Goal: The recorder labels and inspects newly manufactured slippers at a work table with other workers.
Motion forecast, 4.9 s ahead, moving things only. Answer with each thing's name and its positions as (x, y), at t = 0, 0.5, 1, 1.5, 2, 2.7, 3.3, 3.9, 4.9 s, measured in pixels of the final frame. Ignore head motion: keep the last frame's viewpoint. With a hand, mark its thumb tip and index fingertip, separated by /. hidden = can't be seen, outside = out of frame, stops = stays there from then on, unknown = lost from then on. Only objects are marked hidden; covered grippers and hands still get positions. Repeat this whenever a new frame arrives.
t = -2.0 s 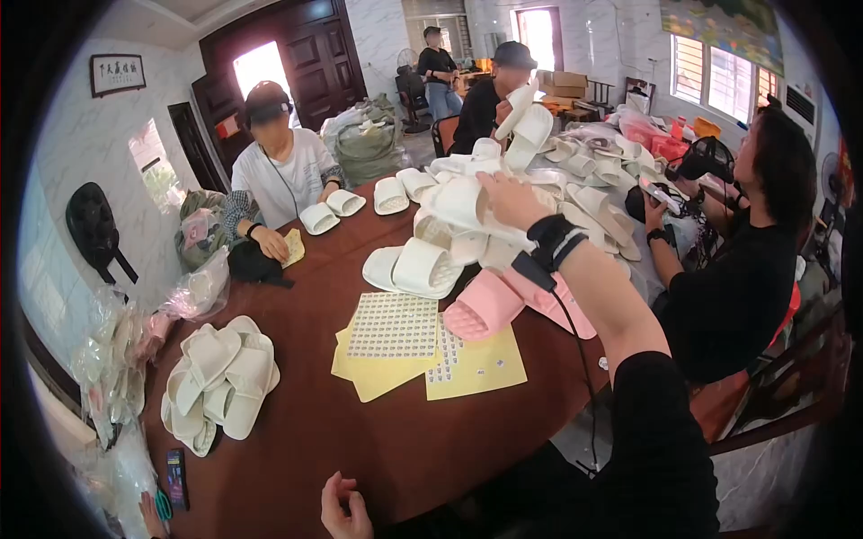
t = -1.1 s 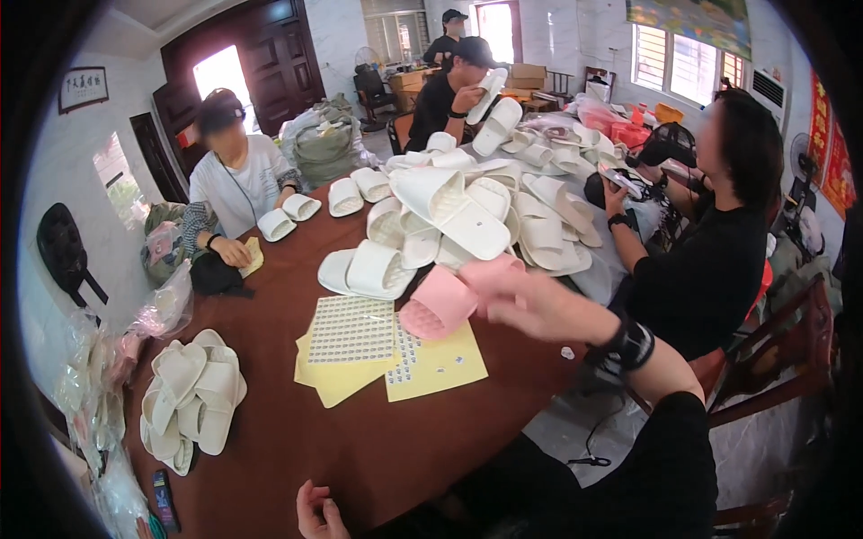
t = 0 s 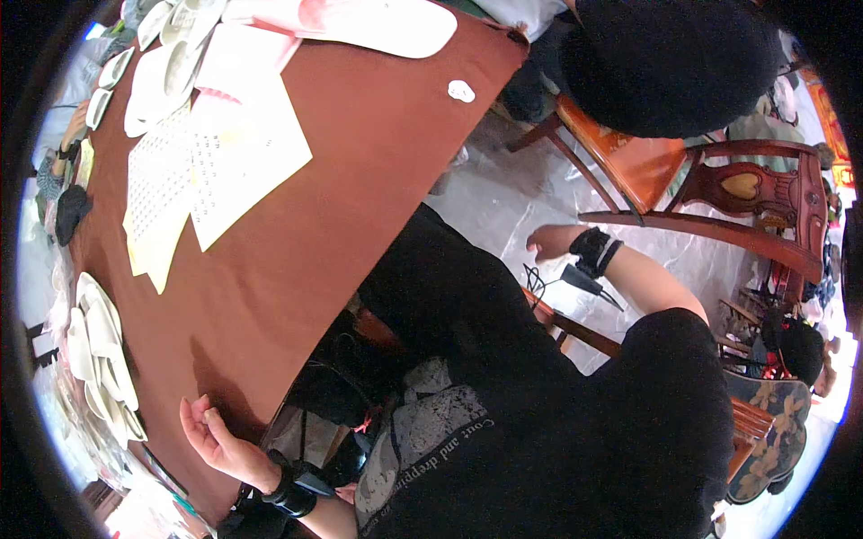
white slide slipper: hidden hidden hidden hidden hidden hidden hidden (75, 427) (50, 358)
left hand: (206, 412)/(183, 399) (202, 412)/(181, 400) (204, 414)/(182, 402) (253, 414)/(243, 391) (430, 348)/(433, 328) (443, 350)/(450, 319) (401, 357)/(399, 322) (151, 433)/(139, 410) (80, 418)/(72, 392)
right hand: (535, 265)/(532, 251) (532, 293)/(533, 289) (559, 265)/(549, 277) (554, 319)/(544, 330) (536, 298)/(522, 311) (556, 286)/(558, 281) (523, 280)/(544, 261) (285, 459)/(261, 423) (69, 302)/(70, 295)

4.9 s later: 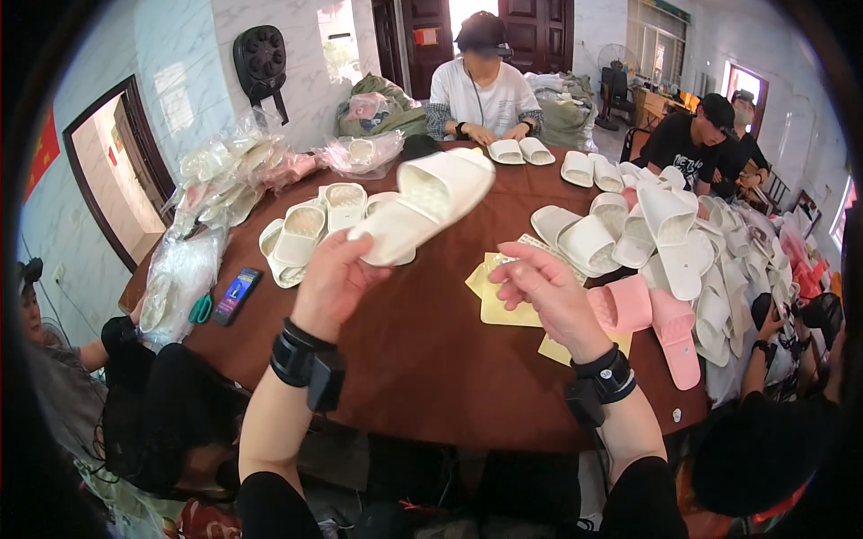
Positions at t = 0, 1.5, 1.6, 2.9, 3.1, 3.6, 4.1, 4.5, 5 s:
white slide slipper: (422, 206) (475, 315) (475, 316) (460, 329) stops
left hand: (366, 236)/(379, 224) (412, 371)/(390, 328) (412, 375)/(391, 334) (456, 404)/(464, 378) stops
right hand: (521, 265)/(502, 252) (490, 318)/(478, 293) (490, 320)/(477, 294) (487, 331)/(488, 314) (501, 312)/(498, 297) (600, 339)/(598, 332) (596, 352)/(594, 341) (598, 352)/(596, 339) (596, 345)/(594, 335)

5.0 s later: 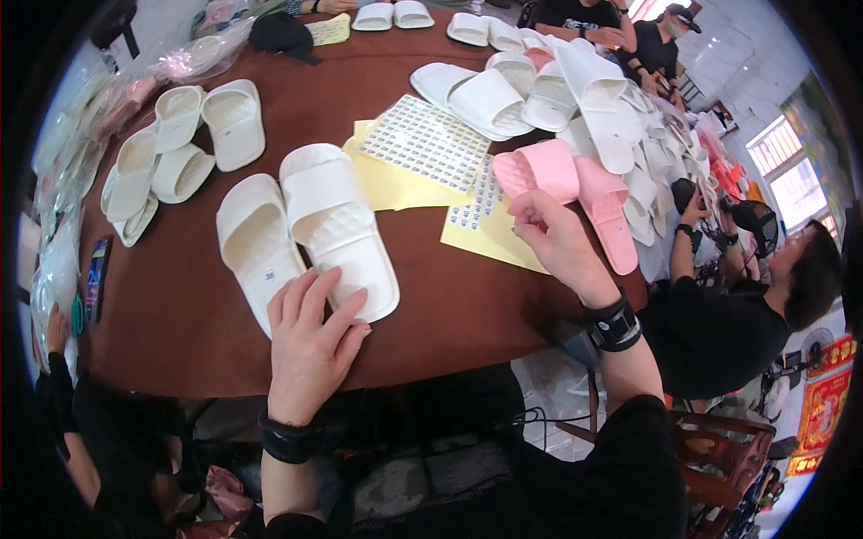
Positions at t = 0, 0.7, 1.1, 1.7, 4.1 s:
small size sticker: (515, 228) (355, 253) (356, 250) (354, 245) (363, 263)
right hand: (516, 227)/(512, 214) (370, 251)/(358, 243) (370, 247)/(361, 236) (364, 240)/(358, 233) (816, 378)/(804, 374)

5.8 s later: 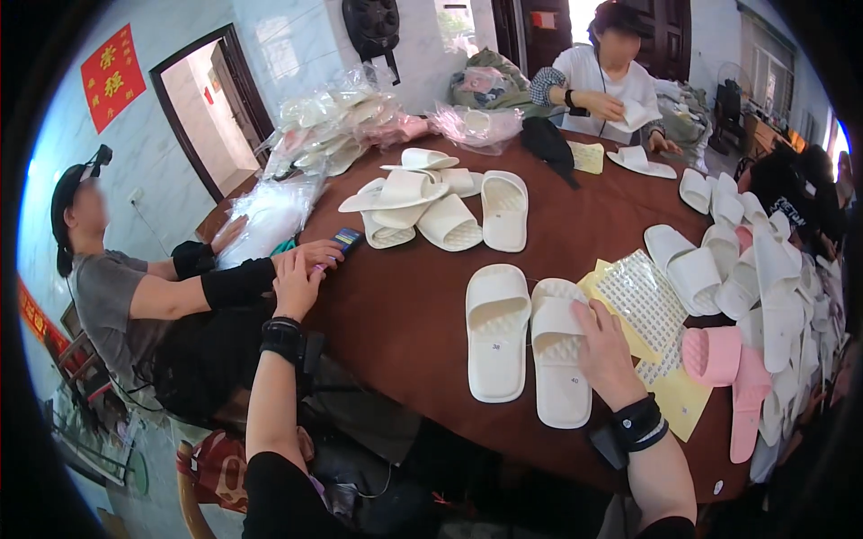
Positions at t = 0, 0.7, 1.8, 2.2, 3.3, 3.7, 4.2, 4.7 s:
white slide slipper: (498, 331) (498, 331) (498, 331) (495, 334) (495, 332) (504, 343) (525, 356) (523, 361)
white slide slipper: (561, 352) (562, 351) (563, 352) (574, 347) (587, 325) (595, 323) (573, 341) (577, 345)
small size sticker: (574, 381) (573, 381) (583, 375) (587, 373) (608, 359) (625, 361) (603, 369) hidden
left hand: (323, 269)/(305, 248) (502, 281)/(509, 236) (557, 309)/(559, 285) (507, 305)/(504, 271) (483, 305)/(486, 266) (498, 324)/(504, 278) (526, 326)/(532, 283) (486, 290)/(490, 267)
right hand: (589, 338)/(579, 308) (590, 338)/(581, 307) (591, 336)/(585, 305) (605, 332)/(600, 300) (622, 318)/(625, 283) (635, 314)/(639, 278) (608, 328)/(607, 300) (591, 330)/(588, 315)

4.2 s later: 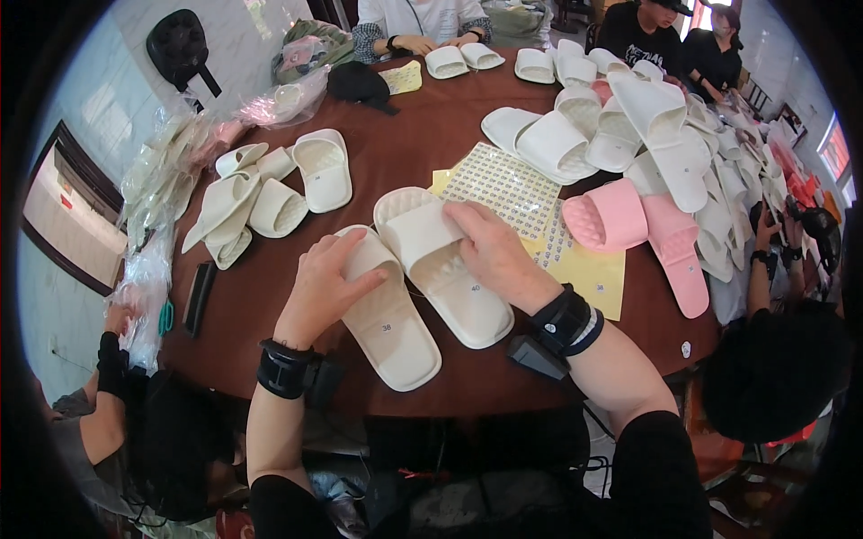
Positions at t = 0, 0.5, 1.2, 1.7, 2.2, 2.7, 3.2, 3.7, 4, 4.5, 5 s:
white slide slipper: (386, 309) (385, 315) (386, 312) (510, 55) (607, 92) stops
white slide slipper: (440, 267) (442, 271) (431, 246) (574, 37) (663, 93) (661, 80) stops
left hand: (375, 277)/(362, 231) (323, 259)/(320, 234) (270, 214)/(283, 209) (278, 212)/(288, 208) (283, 216)/(292, 212) (278, 224)/(286, 220) (273, 231)/(274, 225) (272, 232)/(272, 227) (275, 227)/(281, 220) (280, 226)/(287, 218) (283, 205)/(283, 201)
right hand: (468, 238)/(450, 211) (444, 250)/(433, 236) (391, 293)/(399, 278) (555, 72)/(561, 74) (641, 113)/(643, 112) (415, 156)/(407, 153) (361, 287)/(350, 286) (393, 288)/(382, 293) (392, 291)/(382, 296) (394, 291)/(384, 296) (393, 285)/(382, 289)

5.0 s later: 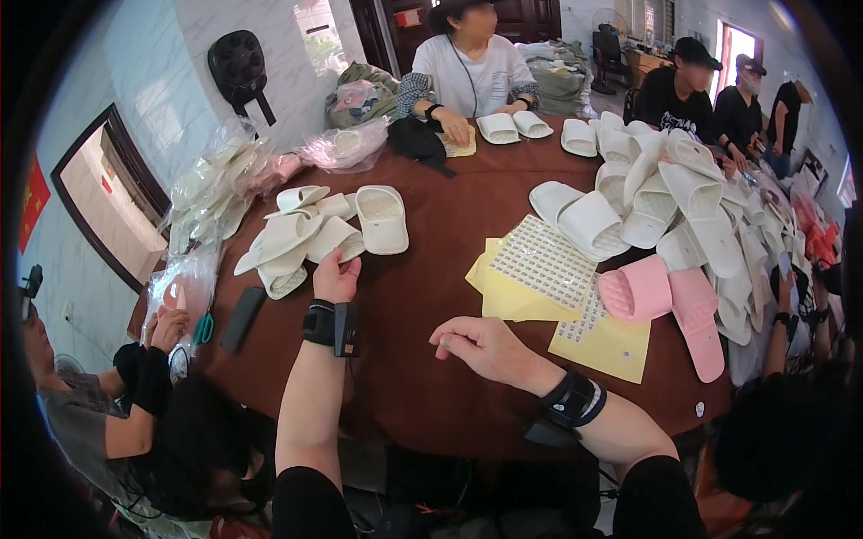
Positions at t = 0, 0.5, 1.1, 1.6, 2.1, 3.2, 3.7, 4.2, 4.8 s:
white slide slipper: (333, 240) (336, 242) (373, 287) (431, 299) (455, 287) (451, 325) stops
white slide slipper: (382, 218) (382, 218) (440, 260) (488, 258) (488, 258) (501, 279) (517, 244) (519, 239) (551, 230)
white slide slipper: (279, 237) (279, 237) (331, 267) (372, 259) (372, 259) (392, 245) (388, 223) (403, 182) (528, 302)
white slide slipper: (336, 206) (336, 206) (393, 238) (450, 241) (450, 241) (450, 241) (461, 210) (455, 239) (455, 239)
left hand: (339, 249)/(339, 245) (343, 256)/(342, 246) (364, 322)/(369, 305) (428, 341)/(435, 324) (379, 300)/(386, 286) (390, 254)/(379, 258) (386, 230)/(379, 236) (388, 204)/(384, 223) (512, 306)/(520, 303)
right hand: (446, 339)/(435, 341) (453, 326)/(443, 328) (468, 300)/(458, 295) (451, 315)/(440, 302) (492, 280)/(479, 264) (513, 281)/(510, 266) (518, 263)/(528, 239) (524, 251)/(538, 223) (550, 237)/(563, 209)

